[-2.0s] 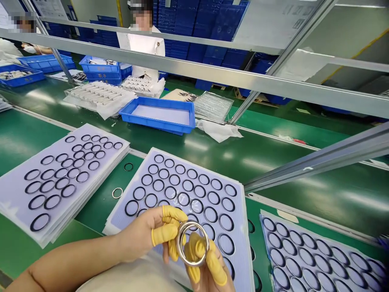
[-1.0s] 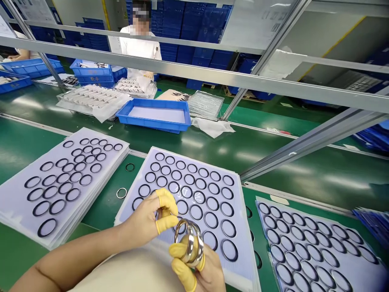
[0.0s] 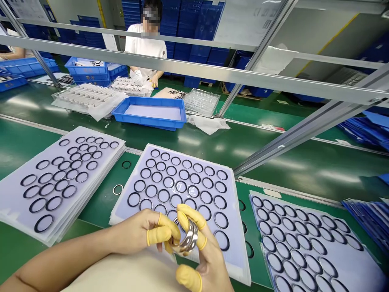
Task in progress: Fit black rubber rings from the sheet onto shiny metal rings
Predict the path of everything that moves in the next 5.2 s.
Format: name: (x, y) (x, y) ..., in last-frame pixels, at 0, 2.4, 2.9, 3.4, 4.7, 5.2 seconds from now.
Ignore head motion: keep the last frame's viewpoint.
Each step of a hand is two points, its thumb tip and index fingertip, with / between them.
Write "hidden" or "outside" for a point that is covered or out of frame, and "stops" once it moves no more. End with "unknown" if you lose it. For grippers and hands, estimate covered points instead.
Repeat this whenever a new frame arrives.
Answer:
shiny metal ring: hidden hidden hidden (210, 223) (182, 235) (182, 241)
right hand: (181, 278)/(180, 216) outside outside (255, 230)/(250, 221) (210, 232)/(203, 221) (200, 243)/(195, 244)

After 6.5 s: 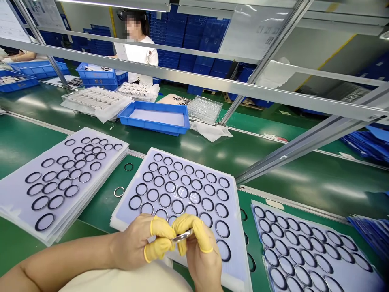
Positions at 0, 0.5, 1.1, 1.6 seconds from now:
shiny metal ring: (183, 236) (185, 218) (178, 224) (173, 246)
left hand: (169, 243)/(170, 249) (172, 233)/(181, 230) (174, 239)/(170, 242) (167, 212)/(168, 259)
right hand: (195, 219)/(180, 237) (197, 212)/(190, 215) (184, 216)/(178, 220) (182, 231)/(175, 237)

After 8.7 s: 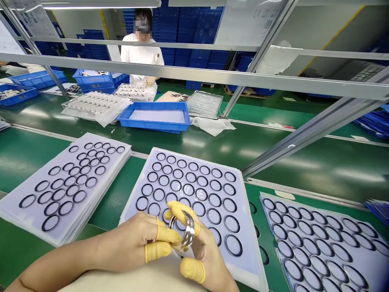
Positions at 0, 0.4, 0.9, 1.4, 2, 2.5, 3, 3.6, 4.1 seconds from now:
stack of shiny metal rings: (182, 231) (185, 239) (183, 245) (183, 247) (187, 261) (180, 255) (181, 239) (188, 242) (179, 233)
left hand: (172, 250)/(181, 256) (178, 238)/(187, 248) (181, 236)/(182, 243) (175, 234)/(186, 244) (174, 247)/(187, 254) (177, 241)/(185, 246) (175, 266)/(180, 283) (179, 253)/(183, 266) (175, 227)/(175, 232)
right hand: (190, 277)/(174, 210) (182, 266)/(179, 227) (178, 260)/(169, 249) (183, 260)/(175, 263) (199, 242)/(187, 278) outside/(165, 288) (161, 261)/(171, 268) (188, 286)/(179, 227) (180, 260)/(173, 237)

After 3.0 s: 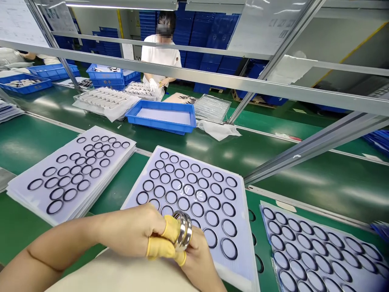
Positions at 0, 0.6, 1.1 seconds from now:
left hand: (175, 252)/(178, 267) (179, 240)/(181, 254) (176, 217)/(176, 222)
right hand: (161, 246)/(170, 255) (186, 270)/(181, 217) (179, 247)/(174, 226)

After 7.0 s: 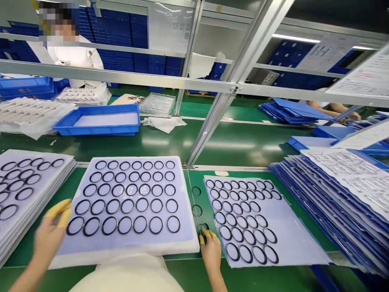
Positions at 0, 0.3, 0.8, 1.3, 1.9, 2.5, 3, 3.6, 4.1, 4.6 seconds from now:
shiny metal ring: hidden hidden (175, 224) (171, 246) (174, 252) (188, 238) (166, 239) (168, 250) (176, 238) (175, 237)
shiny metal ring: (156, 225) (156, 225) (156, 225) hidden hidden (157, 226) (161, 246) (168, 253) (179, 238) (178, 236)
shiny metal ring: (140, 225) (140, 225) (140, 225) (140, 225) (140, 225) (140, 225) hidden hidden (139, 225) (155, 235)
left hand: (82, 210)/(79, 201) (150, 228)/(155, 226) (159, 226)/(164, 217) (156, 247)/(163, 233) (159, 250)/(167, 235) (155, 235)/(155, 240) (144, 234)/(149, 220) (151, 239)/(156, 226) (140, 234)/(143, 232) (141, 229)/(143, 222)
right hand: (201, 228)/(202, 230) (203, 222)/(202, 221) (181, 231)/(176, 231) (184, 252)/(174, 255) (190, 261)/(180, 256) (197, 239)/(192, 233) (179, 249)/(172, 248) (181, 263)/(171, 266) (180, 244)/(176, 244) (175, 244)/(169, 244)

